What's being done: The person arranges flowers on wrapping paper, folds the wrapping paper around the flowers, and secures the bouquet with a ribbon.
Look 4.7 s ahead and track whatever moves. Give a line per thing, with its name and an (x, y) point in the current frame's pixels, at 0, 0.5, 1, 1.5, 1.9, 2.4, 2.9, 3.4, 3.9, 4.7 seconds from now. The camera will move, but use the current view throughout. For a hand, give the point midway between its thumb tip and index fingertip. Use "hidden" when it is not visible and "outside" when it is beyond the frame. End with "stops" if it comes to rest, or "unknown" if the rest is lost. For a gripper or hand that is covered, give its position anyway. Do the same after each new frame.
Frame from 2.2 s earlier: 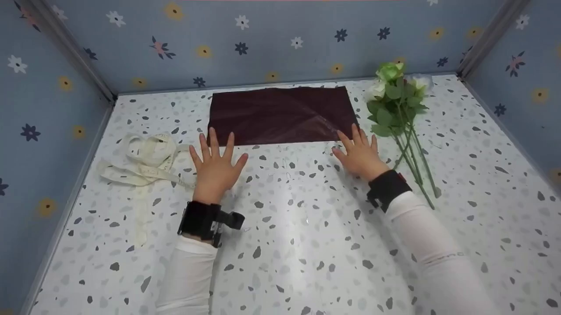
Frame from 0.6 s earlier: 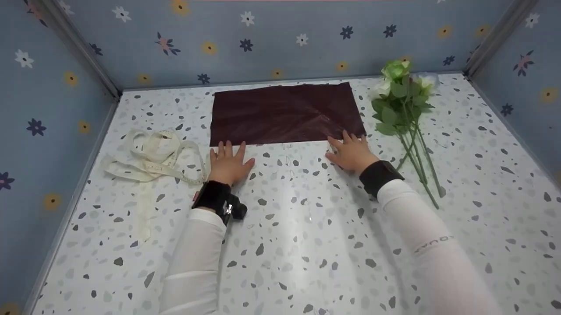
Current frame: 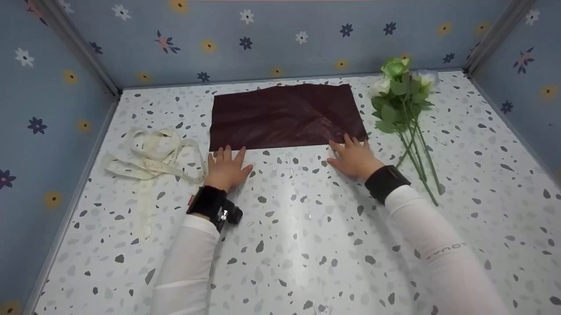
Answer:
dark red wrapping paper: (287, 116) (288, 127) (292, 139) (292, 140) (292, 141) (292, 141) (292, 140) (294, 136) (293, 134) (294, 146)
left hand: (242, 152) (242, 163) (244, 178) (240, 174) (229, 164) (225, 156) (223, 151) (212, 142) (207, 140) (199, 146)
right hand: (322, 146) (327, 157) (333, 171) (336, 166) (345, 144) (352, 143) (355, 128) (356, 132) (364, 125) (364, 133)

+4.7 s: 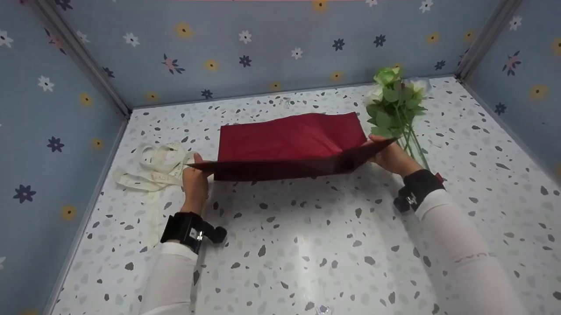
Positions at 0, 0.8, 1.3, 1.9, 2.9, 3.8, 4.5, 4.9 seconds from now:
dark red wrapping paper: (292, 153) (289, 172) (289, 169) (289, 169) (293, 160) (300, 161) stops
left hand: (203, 157) (214, 174) (219, 180) (267, 222) (256, 193) (273, 196) stops
right hand: (358, 138) (346, 172) (351, 173) (328, 169) (331, 170) (316, 187) stops

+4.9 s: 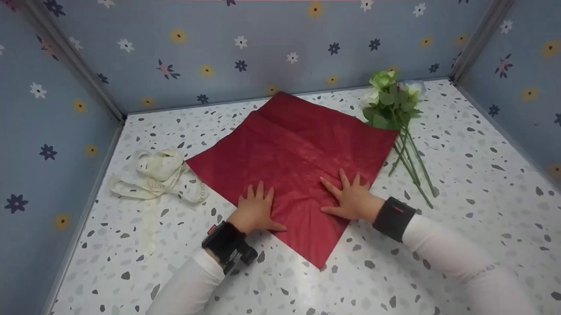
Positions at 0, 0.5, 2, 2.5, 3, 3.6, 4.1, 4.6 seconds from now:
green rose: (393, 114) (393, 114) (393, 114) (393, 114) (389, 110) (376, 59) (299, 102) (289, 125)
right hand: (316, 190) (315, 190) (405, 169) (408, 178) (400, 165) (370, 139) (307, 160) (296, 176)

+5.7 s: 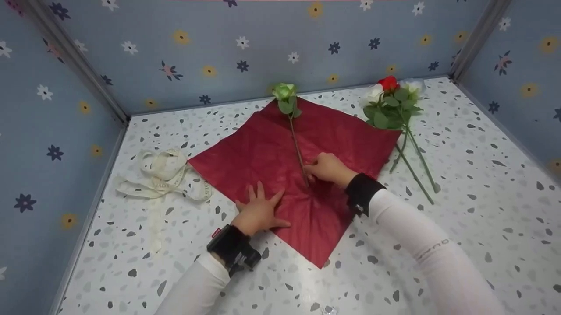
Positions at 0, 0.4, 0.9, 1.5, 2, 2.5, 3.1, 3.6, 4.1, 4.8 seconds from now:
red rose: (406, 123) (406, 123) (406, 123) (406, 123) (406, 123) (406, 123) (407, 122) (407, 104) (367, 77) (294, 109)
right hand: (304, 169) (321, 150) (354, 138) (391, 143) (412, 151) (417, 161) (418, 157) (406, 140) (371, 122) (306, 147)

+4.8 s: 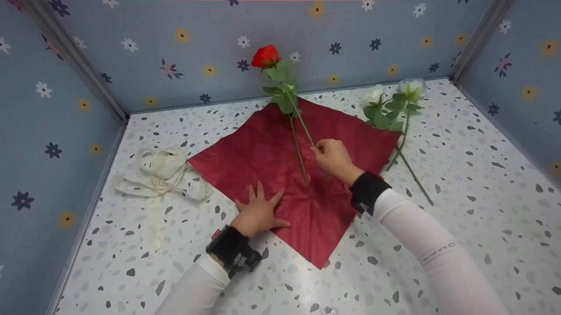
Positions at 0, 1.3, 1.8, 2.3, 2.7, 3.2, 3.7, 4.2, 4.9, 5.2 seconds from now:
red rose: (295, 108) (288, 131) stops
pale blue rose: (408, 116) (408, 116) (408, 116) (408, 116) (408, 116) (408, 116) (408, 116) (409, 116) (411, 107) (408, 87)
right hand: (307, 147) (304, 163) (301, 167) (309, 156) (336, 141) (375, 136) (383, 153) (380, 157) (393, 149) (389, 133)

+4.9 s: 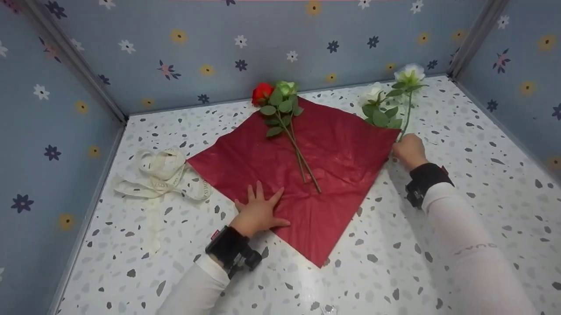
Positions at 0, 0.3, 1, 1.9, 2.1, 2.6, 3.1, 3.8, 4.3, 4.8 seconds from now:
pale blue rose: (409, 104) (406, 85) (347, 87) (311, 119) (312, 122) stops
right hand: (392, 146) (388, 131) (333, 134) (314, 164) (314, 168) (309, 165) (331, 150) (400, 154) (408, 172) (405, 164)

